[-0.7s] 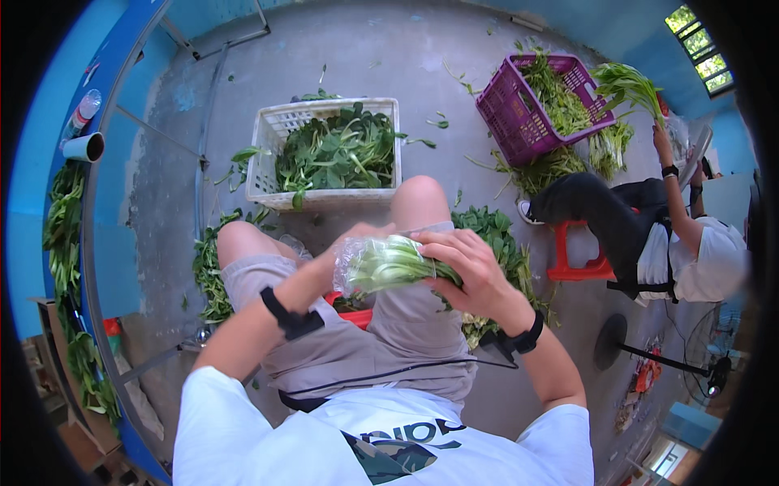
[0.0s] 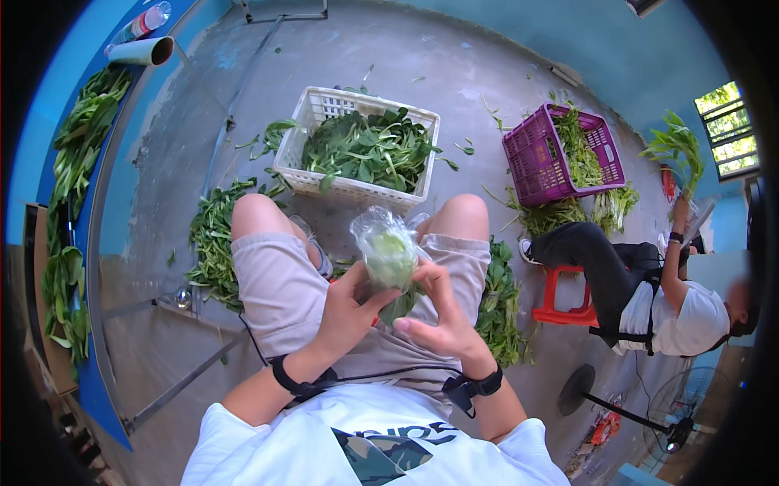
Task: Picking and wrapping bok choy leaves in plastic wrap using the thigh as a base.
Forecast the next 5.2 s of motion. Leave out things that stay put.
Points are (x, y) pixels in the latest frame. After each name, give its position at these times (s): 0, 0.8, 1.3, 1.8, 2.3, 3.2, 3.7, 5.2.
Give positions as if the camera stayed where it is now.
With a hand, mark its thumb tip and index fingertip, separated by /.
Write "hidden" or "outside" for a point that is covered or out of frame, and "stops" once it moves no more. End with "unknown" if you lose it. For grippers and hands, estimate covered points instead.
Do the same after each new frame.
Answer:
bok choy bunch in plastic wrap: (389, 265) (379, 307) (373, 320) (376, 307) (376, 292) (529, 255) (509, 330) hidden
left hand: (395, 295)/(389, 268) (365, 291)/(360, 288) (371, 284)/(369, 280) (357, 279)/(357, 268) (388, 316)/(373, 273) (373, 308)/(393, 302) (376, 316)/(385, 312) (222, 291)/(218, 282)
right hand: (391, 324)/(414, 265) (360, 329)/(372, 280) (362, 342)/(373, 291) (347, 331)/(372, 281) (355, 302)/(382, 261) (504, 273)/(505, 263) (492, 337)/(501, 336) (444, 197)/(442, 180)

